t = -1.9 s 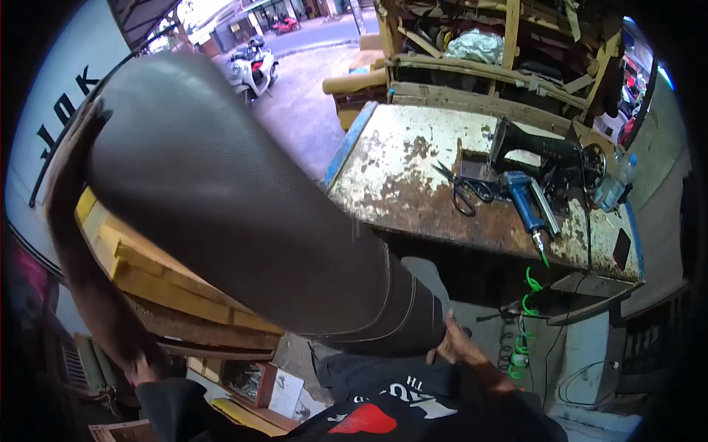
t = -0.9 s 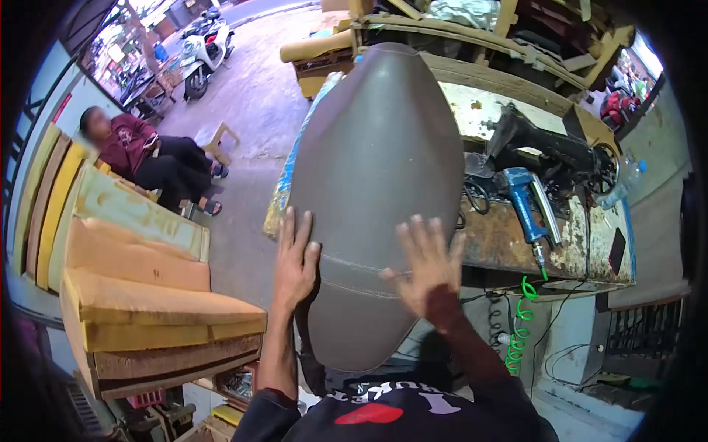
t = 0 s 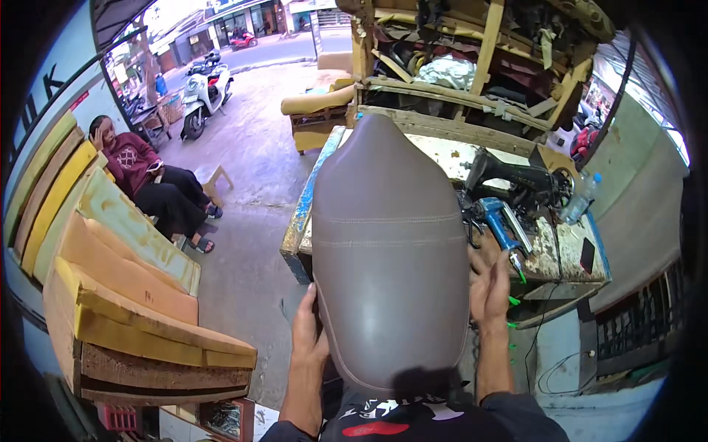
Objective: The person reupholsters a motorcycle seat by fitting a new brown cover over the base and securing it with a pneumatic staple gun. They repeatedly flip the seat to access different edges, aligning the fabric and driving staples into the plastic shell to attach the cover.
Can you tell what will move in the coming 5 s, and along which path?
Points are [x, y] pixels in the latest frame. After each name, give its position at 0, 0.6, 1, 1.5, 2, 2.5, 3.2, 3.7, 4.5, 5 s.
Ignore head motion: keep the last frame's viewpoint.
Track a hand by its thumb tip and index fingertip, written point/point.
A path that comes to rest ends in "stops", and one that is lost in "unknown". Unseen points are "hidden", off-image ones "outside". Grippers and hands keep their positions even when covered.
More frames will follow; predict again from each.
motorcycle seat with brown cover: [389, 252] [430, 239] [412, 248] [371, 251] [355, 237] [393, 326] [387, 333] [399, 329] [384, 329] [385, 329]
left hand: [311, 284]/[329, 278] [345, 278]/[359, 266] [325, 296]/[337, 287] [283, 270]/[288, 268] [264, 217]/[266, 241] [272, 366]/[252, 365] [400, 275]/[384, 266] [404, 275]/[394, 260] [381, 263]/[380, 247] [389, 255]/[380, 241]
right hand: [507, 251]/[480, 238] [554, 176]/[515, 159] [521, 185]/[492, 167] [426, 311]/[443, 288] [372, 332]/[386, 321] [455, 258]/[451, 246] [418, 267]/[418, 247] [410, 252]/[407, 242] [404, 263]/[404, 244] [398, 250]/[393, 229]

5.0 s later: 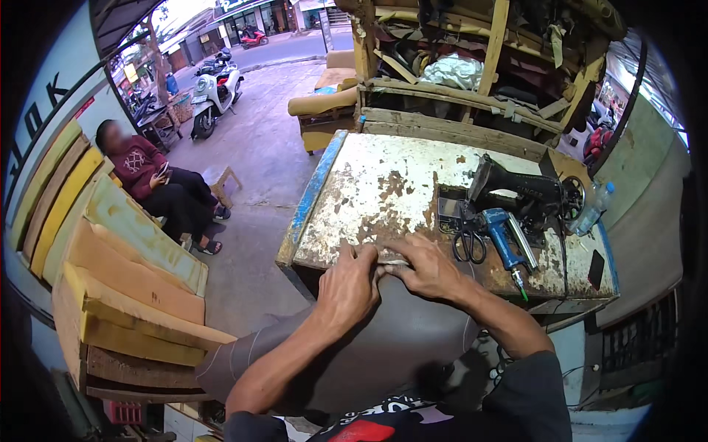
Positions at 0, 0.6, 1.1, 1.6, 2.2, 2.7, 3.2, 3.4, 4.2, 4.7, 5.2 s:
motorcycle seat with brown cover: [371, 348] [374, 346] [365, 348] [380, 354] [392, 355] [412, 330] [352, 285] [350, 282] [356, 279] stops
black scissors: [467, 240] [467, 240] [467, 240] [467, 240] [467, 240] [467, 240] [467, 240] [467, 240] [459, 240] [460, 233] [454, 273]
left hand: [378, 273]/[370, 258] [386, 276]/[380, 266] [377, 272]/[361, 274] [394, 283]/[381, 291] [379, 363]/[363, 307] [378, 360]/[367, 302] [432, 290]/[437, 264] [436, 280]/[439, 253] [444, 290]/[449, 267] [441, 295]/[451, 265] [440, 301]/[450, 279]
right hand: [388, 269]/[384, 246] [393, 274]/[391, 257] [384, 270]/[396, 269] [394, 295]/[408, 281] [371, 295]/[387, 301] [360, 281]/[398, 284] [474, 235]/[479, 228] [492, 250]/[508, 233] [462, 233]/[455, 227] [457, 241]/[472, 238] [456, 282]/[467, 284]

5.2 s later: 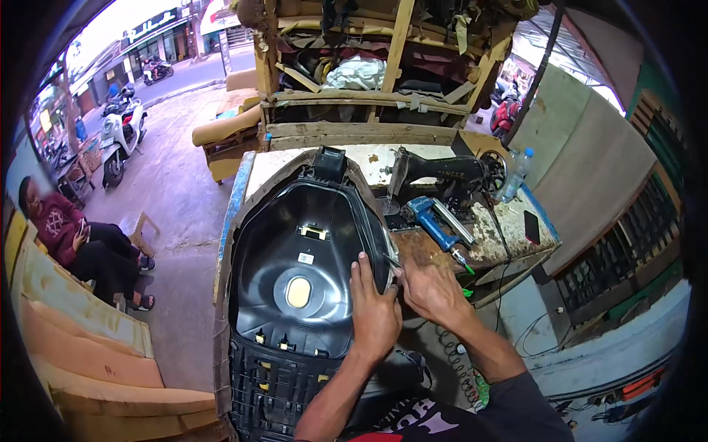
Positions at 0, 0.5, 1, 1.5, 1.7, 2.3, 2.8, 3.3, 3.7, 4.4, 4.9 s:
motorcycle seat with brown cover: [301, 298] [299, 300] [297, 297] [300, 297] [298, 297] [299, 296] [294, 298] [357, 380] [366, 389] [358, 379] [360, 381]
black scissors: [396, 269] [384, 258] [385, 265] [390, 265] [387, 257] [418, 306] [386, 212] [404, 232] [419, 248] stops
left hand: [391, 299]/[394, 275] [389, 301]/[389, 287] [383, 292]/[381, 280] [382, 297]/[385, 286] [380, 297]/[383, 287] [384, 299]/[384, 286] [372, 295]/[368, 268] outside/[272, 391] [376, 361]/[351, 338] [362, 311]/[351, 311] [360, 316]/[357, 305]
right hand: [403, 276]/[414, 275] [384, 249]/[398, 272] [386, 263]/[401, 275] [390, 267]/[402, 280] [385, 261]/[398, 277] [384, 246]/[398, 279] [383, 212]/[391, 188] [394, 333]/[378, 264] [387, 329]/[373, 311] [373, 304]/[366, 292] [376, 302]/[358, 284]

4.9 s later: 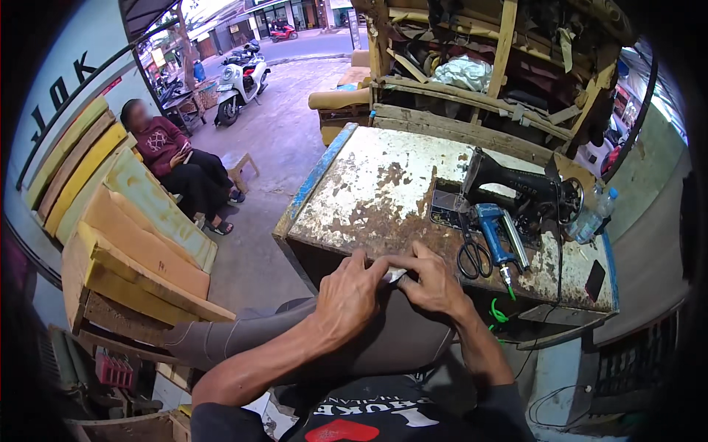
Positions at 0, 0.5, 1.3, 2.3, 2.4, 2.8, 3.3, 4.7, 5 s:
motorcycle seat with brown cover: [348, 340] [341, 338] [247, 238] [316, 288] [318, 287] [321, 292] [304, 280] [313, 276] [316, 278]
blue pneumatic staple gun: [499, 234] [499, 234] [499, 234] [434, 302] [435, 302] [420, 311] [483, 273] [436, 220] [433, 235]
left hand: [377, 282]/[378, 271] [366, 272]/[353, 259] [169, 256]/[166, 258] [402, 314]/[403, 283] [401, 314]/[402, 283] [409, 328]/[410, 318] [394, 311]/[384, 286] [404, 236]/[399, 236] [407, 242]/[402, 238]
right hand: [400, 278]/[390, 255] [383, 273]/[390, 271] [500, 266]/[504, 261] [443, 313]/[444, 291] [441, 314]/[441, 292] [430, 323]/[435, 299] [470, 288]/[478, 283] [452, 234]/[445, 212] [449, 246]/[444, 222]

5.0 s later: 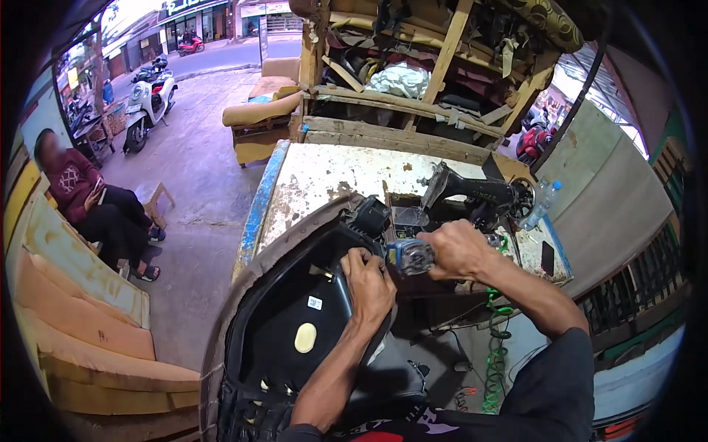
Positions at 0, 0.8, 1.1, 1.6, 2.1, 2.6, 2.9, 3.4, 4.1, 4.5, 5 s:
motorcycle seat with brown cover: [297, 328] [296, 327] [294, 328] [298, 330] [298, 330] [296, 329] [296, 329] [295, 330] [284, 334] [273, 339] [292, 289]
blue pneumatic staple gun: [413, 256] [420, 260] [415, 283] [426, 274] [406, 292] [416, 301] [415, 302] [413, 319] [449, 225] [474, 246] [474, 246]
left hand: [386, 268]/[379, 265] [381, 270]/[377, 263] [380, 270]/[376, 263] [384, 288]/[374, 279] [379, 292]/[377, 280] [378, 291]/[372, 278] [378, 290]/[375, 278] [379, 288]/[375, 277] [347, 285]/[342, 275] [359, 391]/[324, 369] [384, 298]/[348, 241]
right hand: [435, 265]/[423, 241] [437, 278]/[430, 258] [430, 290]/[427, 270] [427, 291]/[425, 276] [430, 301]/[422, 276] [429, 310]/[425, 287] [432, 309]/[424, 289] [434, 322]/[426, 300] [457, 236]/[460, 219] [366, 311]/[361, 277] [388, 162]/[377, 153]

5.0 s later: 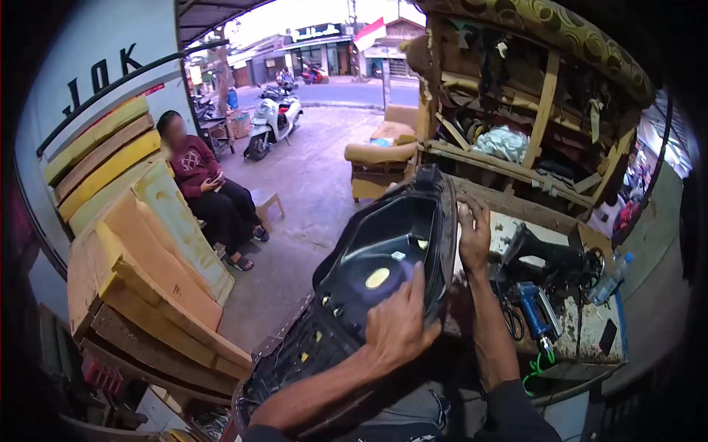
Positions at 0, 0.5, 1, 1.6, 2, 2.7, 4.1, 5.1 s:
motorcycle seat with brown cover: [360, 298] [370, 304] [377, 298] [374, 302] stops
blue pneumatic staple gun: [535, 311] [535, 311] [535, 311] [524, 289] [474, 329] [473, 316] [483, 306] [482, 336]
left hand: [432, 324]/[414, 268] [453, 316]/[436, 306] [440, 310]/[432, 310] [446, 308]/[440, 309] [445, 312]/[442, 310] [444, 314]/[445, 305] [435, 332]/[449, 316] [442, 338]/[427, 330]
right hand: [461, 213]/[455, 204] [459, 274]/[441, 266] [475, 279]/[481, 261] [513, 311]/[524, 293] [485, 340]/[479, 307] [488, 324]/[482, 303] [490, 316]/[483, 286] [480, 345]/[485, 321]

